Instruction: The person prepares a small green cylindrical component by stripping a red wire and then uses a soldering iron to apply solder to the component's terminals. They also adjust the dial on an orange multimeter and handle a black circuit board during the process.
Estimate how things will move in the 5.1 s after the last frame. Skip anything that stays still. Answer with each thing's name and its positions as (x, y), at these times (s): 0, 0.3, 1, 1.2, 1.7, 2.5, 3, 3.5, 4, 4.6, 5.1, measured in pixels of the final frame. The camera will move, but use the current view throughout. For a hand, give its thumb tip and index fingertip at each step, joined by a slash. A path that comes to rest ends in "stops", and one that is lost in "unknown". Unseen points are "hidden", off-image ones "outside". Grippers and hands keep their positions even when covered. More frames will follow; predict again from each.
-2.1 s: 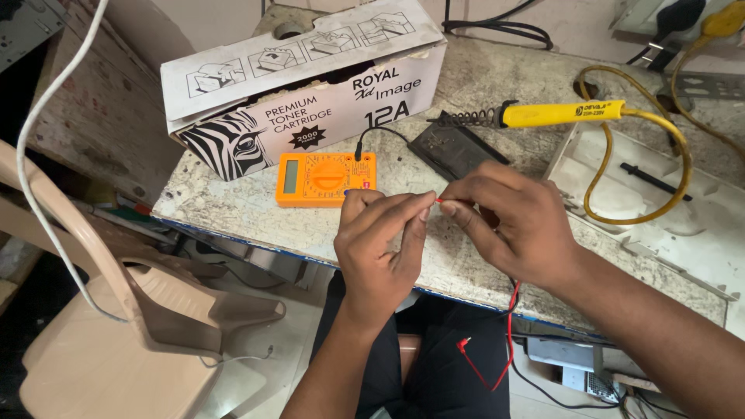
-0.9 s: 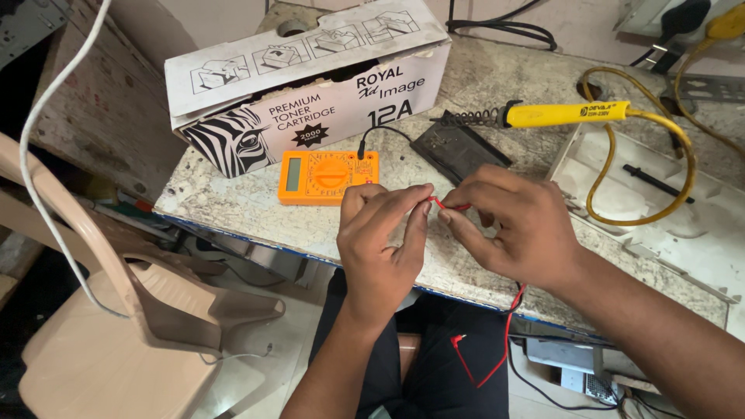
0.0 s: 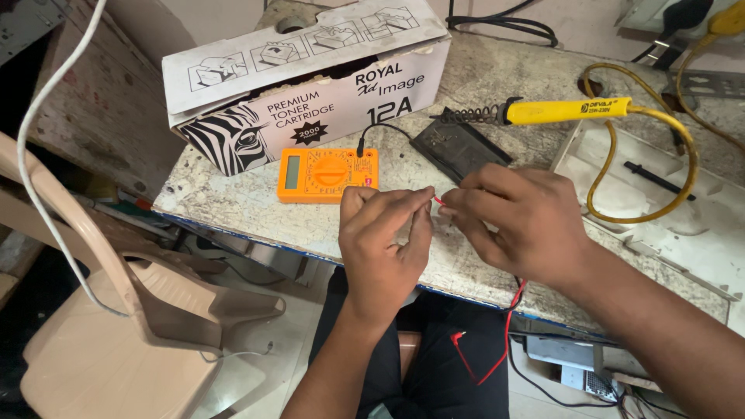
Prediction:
red multimeter probe lead: (448, 206) (448, 203) (487, 271) (526, 289) (584, 220) (520, 235) (496, 229) stops
white toner cartridge box: (311, 93) (311, 93) (311, 93) (311, 93) (311, 93) (311, 93) (311, 93) (310, 73) (323, 73) (319, 34) (307, 55)
left hand: (428, 207)/(431, 188) (426, 210)/(434, 190) (404, 211)/(408, 197) (400, 217)/(400, 204) (392, 217)/(393, 199) (398, 228)/(405, 212) (379, 224)/(383, 204) (238, 104)/(115, 54) (273, 107)/(254, 52) (257, 120)/(269, 88) (272, 149)/(281, 118)
right hand: (458, 215)/(452, 202) (461, 213)/(454, 199) (473, 298)/(457, 268) (549, 315)/(532, 282) outside outside (703, 96)/(717, 53) (356, 104)/(352, 78) (348, 65)/(340, 19) outside (359, 54)/(323, 1)

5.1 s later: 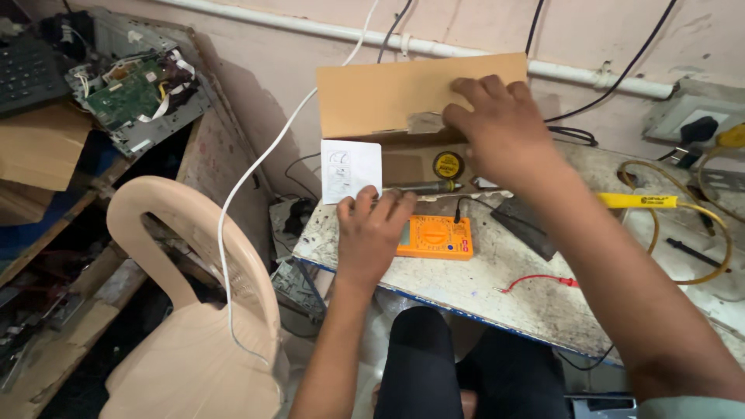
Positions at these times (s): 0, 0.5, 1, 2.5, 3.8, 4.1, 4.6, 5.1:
white toner cartridge box: (419, 149) (432, 161) (431, 163) (412, 154) (416, 162) stops
small green solder spool: hidden (488, 170) hidden hidden (507, 273) (506, 271) stops
left hand: (398, 215)/(409, 193) (412, 226)/(420, 208) (409, 226)/(417, 206) (398, 216)/(407, 190) (498, 288)/(506, 258) (496, 283)/(506, 254) (495, 279)/(505, 257) (493, 284)/(498, 259)
right hand: (470, 154)/(451, 121) (518, 153)/(518, 153) (478, 158)/(476, 139) (482, 165)/(469, 152) (514, 287)/(518, 262) (518, 272)/(520, 264) (517, 270)/(514, 257) (515, 280)/(510, 262)

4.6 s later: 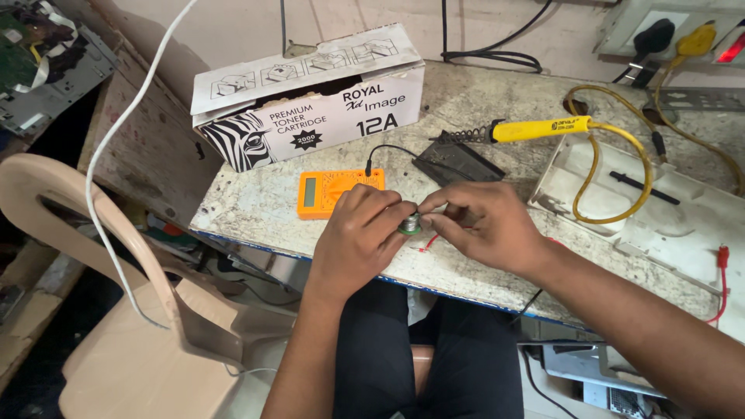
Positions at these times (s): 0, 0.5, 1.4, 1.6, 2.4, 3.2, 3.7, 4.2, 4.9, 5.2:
small green solder spool: (411, 223) (409, 225) (403, 215) (403, 212) (398, 216) (400, 222) (396, 220) (394, 218) stops
yellow soldering iron: (529, 129) (529, 129) (529, 129) (529, 129) (529, 129) (529, 129) (529, 129) (529, 129) (682, 98) (714, 153)
left hand: (406, 234)/(411, 210) (406, 241)/(405, 212) (404, 229)/(399, 202) (404, 226)/(399, 198) (400, 231)/(400, 207) (411, 226)/(411, 213) (410, 229)/(408, 201) (407, 226)/(402, 193) (406, 222)/(400, 187) (401, 215)/(399, 184)
right hand: (428, 223)/(424, 209) (425, 234)/(414, 214) (438, 209)/(440, 203) (440, 210)/(441, 204) (451, 221)/(456, 209) (460, 220)/(460, 208) (469, 225)/(490, 206) (513, 157)/(540, 152) (732, 96)/(707, 97) outside/(720, 148)

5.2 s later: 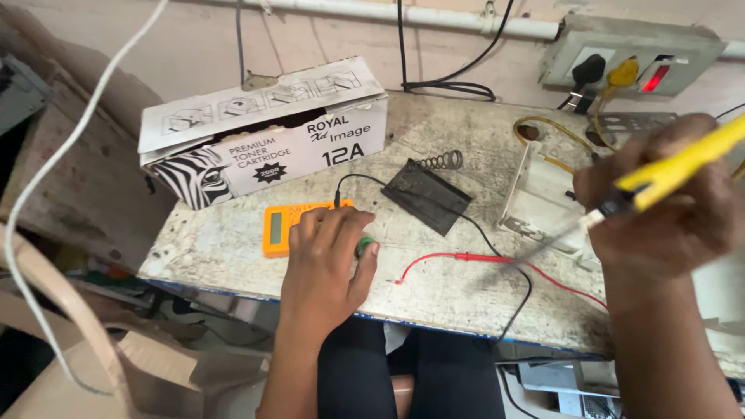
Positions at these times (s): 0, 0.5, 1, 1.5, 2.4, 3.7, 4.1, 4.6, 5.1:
yellow soldering iron: (663, 178) (663, 333) (656, 342) (533, 162) (507, 171) (508, 163) (537, 147) (533, 145) (530, 146)
left hand: (374, 247)/(370, 215) (372, 246)/(369, 216) (370, 247)/(370, 216) (392, 261)/(368, 227) (381, 250)/(369, 234) (374, 246)/(363, 239) (370, 246)/(365, 221) (417, 283)/(407, 207) (427, 294)/(413, 199)
right hand: (717, 173)/(664, 171) (692, 236)/(675, 245) (670, 216)/(636, 213) (564, 159)/(541, 159) (528, 169)/(508, 164) (536, 150)/(515, 162) (555, 141)/(537, 145) (545, 137)/(533, 141) (540, 135)/(528, 135)

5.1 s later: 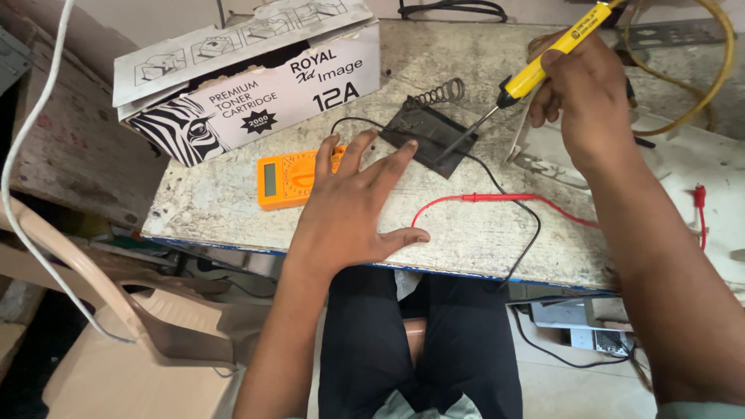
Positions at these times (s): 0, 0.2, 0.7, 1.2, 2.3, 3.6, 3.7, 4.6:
yellow soldering iron: (542, 68) (550, 65) (561, 57) (591, 43) (646, 11) (627, 27) (632, 28) (579, 43)
left hand: (429, 240)/(410, 139) (429, 240)/(409, 140) (424, 242)/(399, 145) (379, 192)/(352, 127) (202, 194)/(251, 132) (209, 187)/(262, 135) (210, 185)/(263, 137) (220, 179)/(267, 138)
right hand: (556, 55)/(541, 56) (566, 51)/(553, 51) (581, 43)/(565, 47) (622, 21)/(591, 34) outside (653, 21)/(636, 16) (659, 18)/(641, 16) (617, 35)/(585, 17)

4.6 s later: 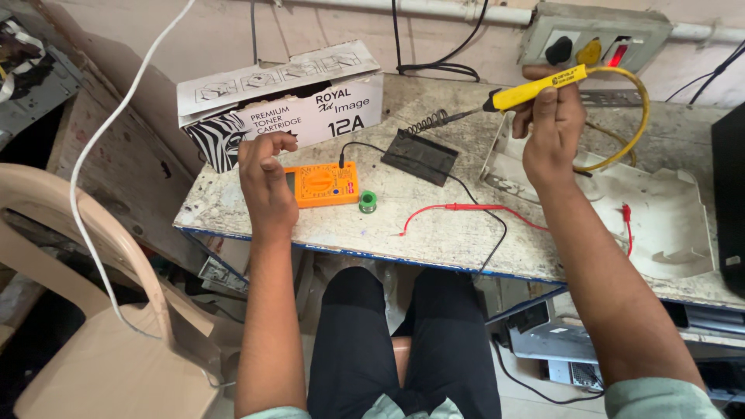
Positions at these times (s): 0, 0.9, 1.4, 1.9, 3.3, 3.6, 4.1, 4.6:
yellow soldering iron: (524, 92) (470, 106) stops
beige plastic chair: (128, 322) (128, 322) (128, 322) (128, 322) (126, 358) (91, 392) (2, 360) (2, 360)
left hand: (268, 165)/(294, 148) (270, 163)/(294, 150) (274, 163)/(296, 150) (273, 166)/(296, 151) (216, 300)/(185, 331) (217, 331)/(174, 378) (374, 194)/(372, 154) (318, 215)/(307, 151)
right hand: (549, 89)/(530, 77) (481, 115)/(486, 140) (445, 161)/(488, 170) (443, 166)/(493, 166) (450, 159)/(475, 166) (443, 165)/(468, 171) (441, 175)/(463, 173) (387, 194)/(417, 188)

